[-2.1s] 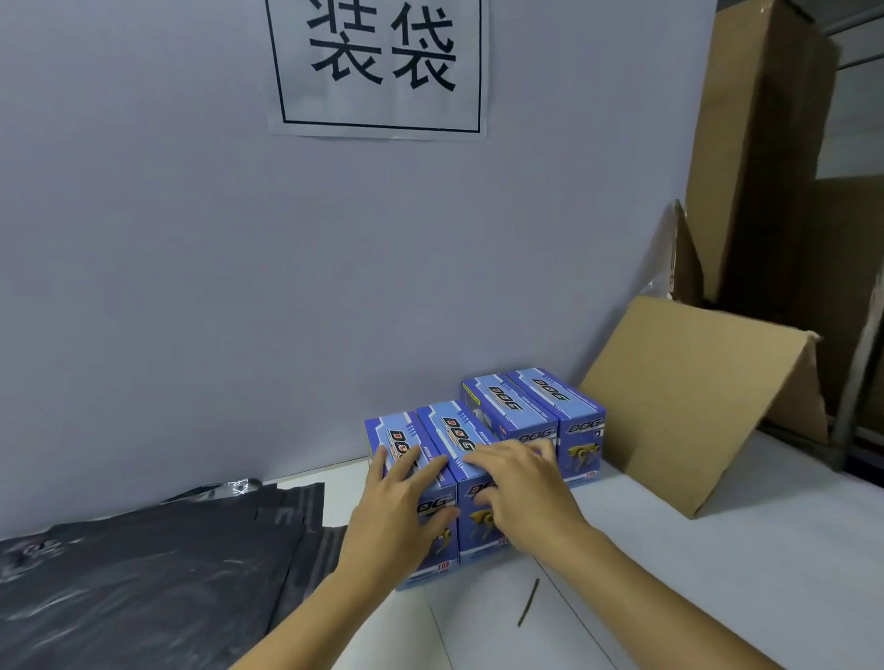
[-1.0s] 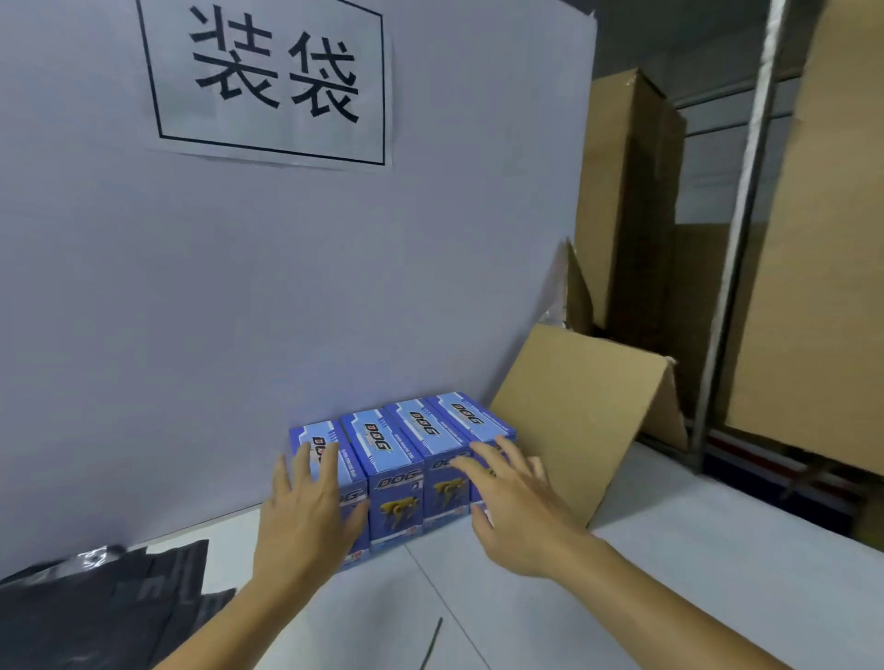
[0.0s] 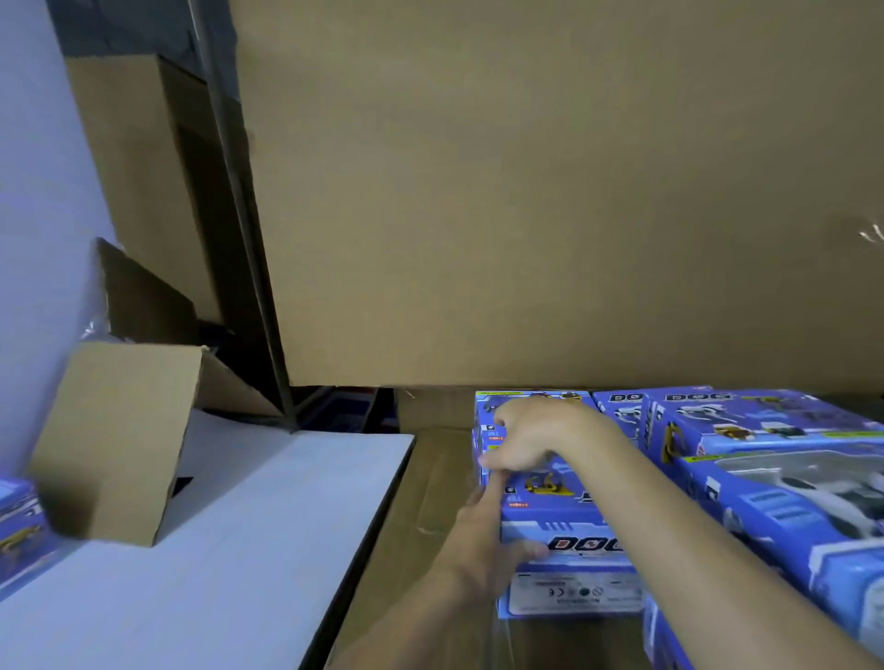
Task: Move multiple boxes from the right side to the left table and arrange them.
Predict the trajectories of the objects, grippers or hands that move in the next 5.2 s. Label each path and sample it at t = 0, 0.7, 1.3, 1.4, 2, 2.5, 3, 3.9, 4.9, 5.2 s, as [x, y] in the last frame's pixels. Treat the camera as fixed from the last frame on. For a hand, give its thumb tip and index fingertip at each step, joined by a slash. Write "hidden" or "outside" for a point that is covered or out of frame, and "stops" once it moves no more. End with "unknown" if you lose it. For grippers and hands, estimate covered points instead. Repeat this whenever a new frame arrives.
blue DOG toy box: [564, 514] [325, 528] [351, 526] [354, 525] [356, 521] [364, 516] [368, 509] outside outside outside
blue DOG toy box: [573, 587] [573, 587] [572, 541] [572, 542] [563, 542] [503, 528] [457, 508] outside outside outside
left hand: [548, 543]/[522, 458] [297, 534]/[282, 492] [321, 481]/[332, 467] [325, 479]/[334, 466] [329, 471]/[339, 459] [347, 473]/[320, 434] [404, 532]/[357, 438] outside unknown
right hand: [490, 459]/[503, 444] [452, 506]/[476, 493] [501, 547]/[492, 506] [486, 547]/[508, 496] [510, 560]/[512, 479] [448, 473]/[479, 445] [427, 445]/[436, 443] outside outside outside

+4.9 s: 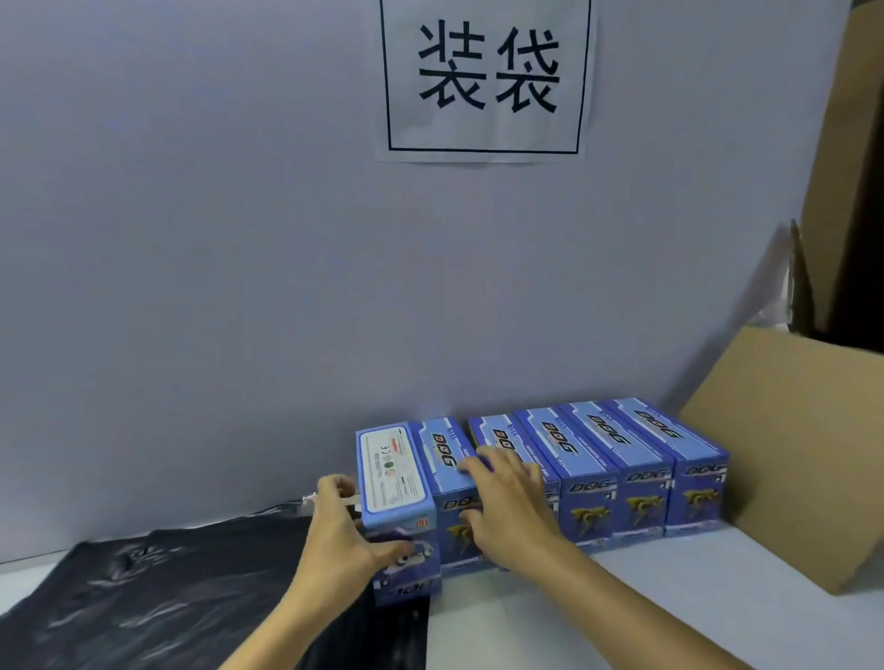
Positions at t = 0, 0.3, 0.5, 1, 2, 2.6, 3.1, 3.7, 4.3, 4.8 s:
blue DOG toy box: [396, 511] [407, 513] [419, 510] [400, 509] [387, 522] [417, 511] stops
blue DOG toy box: [453, 490] [464, 493] [475, 490] [473, 496] [467, 498] [474, 500] hidden hidden hidden hidden
left hand: [411, 555]/[368, 492] [420, 556]/[382, 464] [432, 550]/[410, 465] [405, 521]/[386, 450] [373, 521]/[364, 461] [417, 516]/[400, 458] [470, 521]/[456, 462] outside unknown
right hand: [459, 505]/[455, 450] [489, 502]/[490, 451] [507, 503]/[494, 448] [499, 500]/[493, 467] [499, 510]/[482, 457] [500, 512]/[485, 464] [585, 494]/[570, 437] outside unknown

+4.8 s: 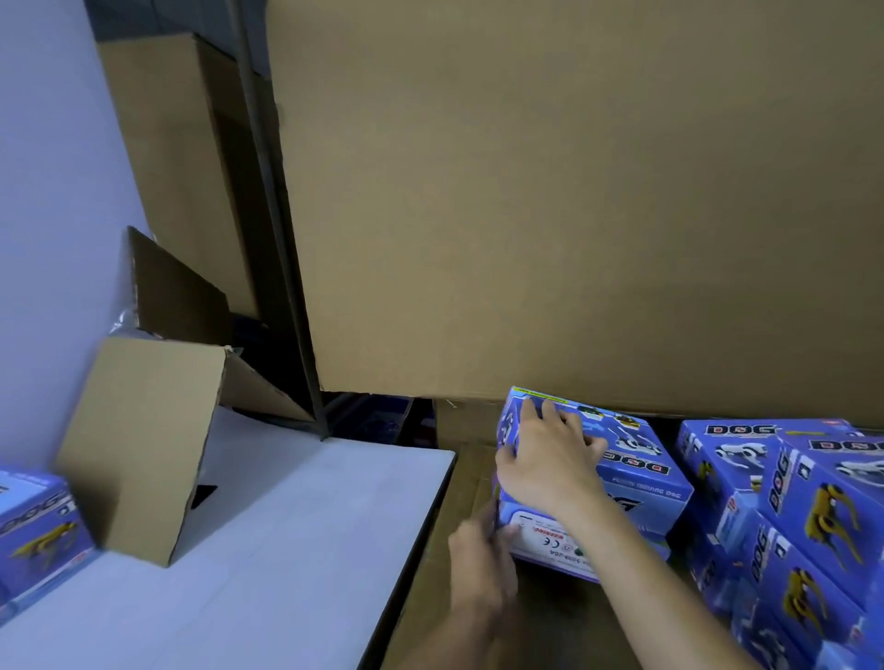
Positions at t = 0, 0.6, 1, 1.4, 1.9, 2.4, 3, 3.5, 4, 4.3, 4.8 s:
blue DOG toy box: [597, 459] [426, 450] [119, 497] [101, 592] [115, 565] [122, 559] stops
blue DOG toy box: [573, 539] [402, 500] outside outside [5, 644] [47, 611] stops
blue DOG toy box: outside outside outside outside outside outside outside outside [708, 576] [495, 475] [562, 466]
blue DOG toy box: [831, 504] [831, 504] [831, 504] [831, 504] [831, 504] [831, 504] [831, 504] outside outside outside [793, 491]
left hand: [506, 529]/[518, 514] [359, 466]/[351, 480] outside outside [37, 661]/outside [68, 639]/outside outside/[693, 583] outside outside/[654, 538] [478, 534]/[457, 533] [574, 468]/[615, 522]
right hand: [507, 439]/[527, 407] [413, 401]/[423, 375] [146, 510]/[171, 409] [171, 617]/[140, 540] [164, 572]/[138, 504] [186, 545]/[209, 480] [672, 475]/[670, 415] [853, 476]/[865, 416] [828, 530]/[856, 490] outside [729, 418]/[727, 430]

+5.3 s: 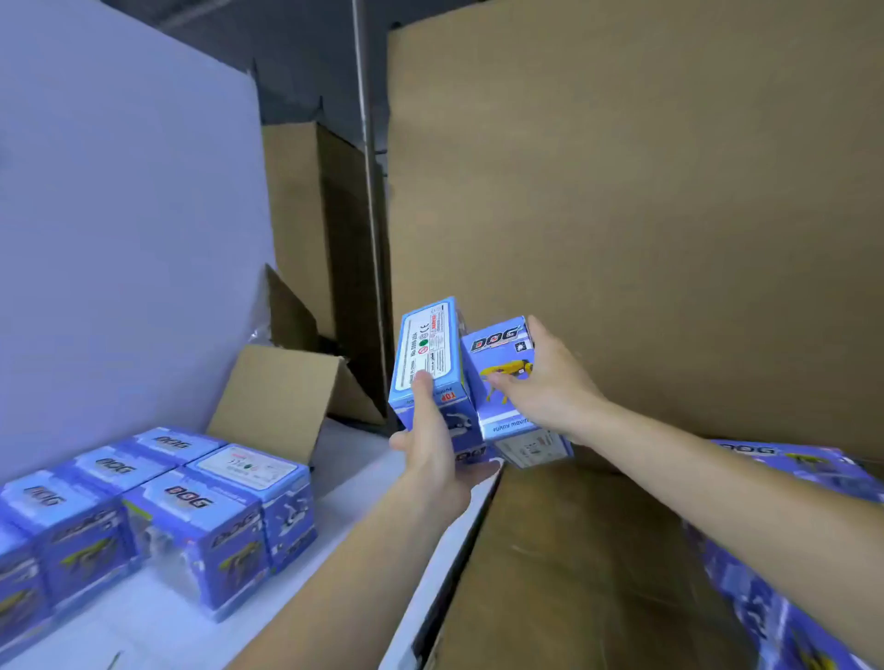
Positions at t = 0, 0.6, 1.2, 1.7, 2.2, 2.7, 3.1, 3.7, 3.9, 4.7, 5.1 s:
blue DOG toy box: [434, 376] outside outside outside [36, 658] stops
blue DOG toy box: [514, 390] [68, 478] [115, 606] [139, 584] [143, 573] stops
blue DOG toy box: outside outside outside outside outside outside outside outside outside [665, 600] [611, 576]
blue DOG toy box: outside outside outside outside outside outside outside outside outside [754, 547] [667, 513]
left hand: [430, 374]/[447, 412] outside outside outside [107, 611]/[5, 553] [457, 524]/[440, 506] [747, 566]/[671, 523] outside/[818, 591] outside/[763, 579] [603, 526]/[569, 507] [549, 497]/[539, 509]
right hand: [487, 372]/[504, 331] [48, 479]/[80, 386] [118, 630]/[117, 541] [159, 613]/[146, 562] [166, 581]/[147, 522] [472, 491]/[464, 492] [719, 447]/[718, 423] [778, 553]/[810, 553] [797, 535]/[825, 516] [641, 502]/[666, 519] [581, 467]/[596, 486]

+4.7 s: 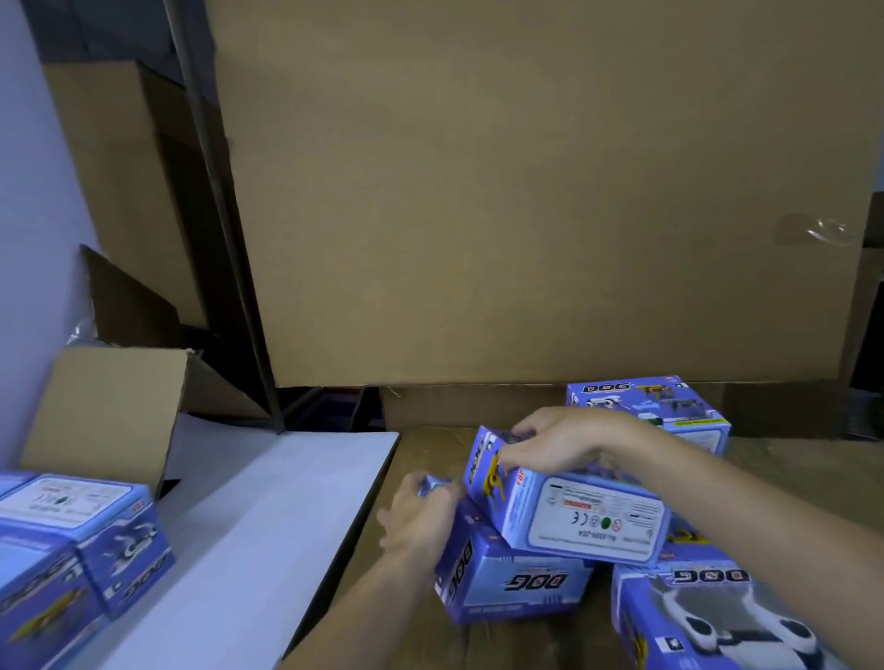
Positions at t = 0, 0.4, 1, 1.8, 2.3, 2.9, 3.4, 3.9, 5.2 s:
blue DOG toy box: [511, 560] [469, 547] [227, 460] hidden outside outside stops
blue DOG toy box: [569, 500] [503, 481] [314, 413] outside outside outside stops
blue DOG toy box: [649, 414] [649, 414] [649, 414] [649, 414] [649, 414] [649, 414] [649, 414] [632, 418] [439, 476]
blue DOG toy box: [600, 459] [600, 459] [600, 459] [600, 459] [600, 459] [600, 459] [600, 459] [600, 459] [601, 439]
left hand: [470, 490]/[445, 474] [419, 470]/[414, 483] [263, 417]/[216, 393] unknown
right hand: [503, 460]/[530, 470] [444, 435]/[464, 450] [322, 427]/[292, 354] unknown

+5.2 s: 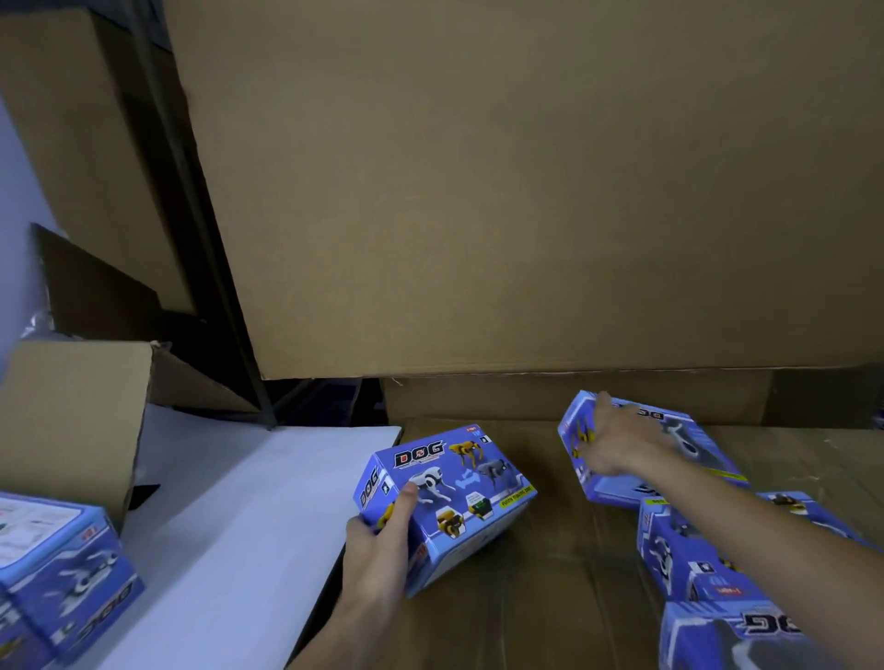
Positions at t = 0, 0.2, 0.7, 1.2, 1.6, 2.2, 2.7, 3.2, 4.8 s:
blue DOG toy box: [445, 500] [450, 502] [403, 551] [296, 512] outside outside outside outside hidden
blue DOG toy box: [646, 449] [557, 459] [459, 471] [333, 469] outside outside outside outside hidden
blue DOG toy box: [746, 638] [746, 638] hidden hidden hidden hidden hidden hidden [737, 658]
blue DOG toy box: [732, 550] [732, 550] [732, 550] [732, 550] hidden hidden hidden hidden [758, 551]
left hand: [412, 484]/[397, 511] [421, 484]/[406, 510] [397, 507]/[424, 518] [325, 481]/[304, 507] [27, 418]/outside outside outside outside outside/[655, 605]
right hand: [583, 451]/[610, 395] [530, 413]/[528, 405] [411, 455]/[411, 431] [341, 443]/[393, 423] [115, 388]/[73, 320] outside outside outside/[60, 404] [645, 468]/[672, 480]

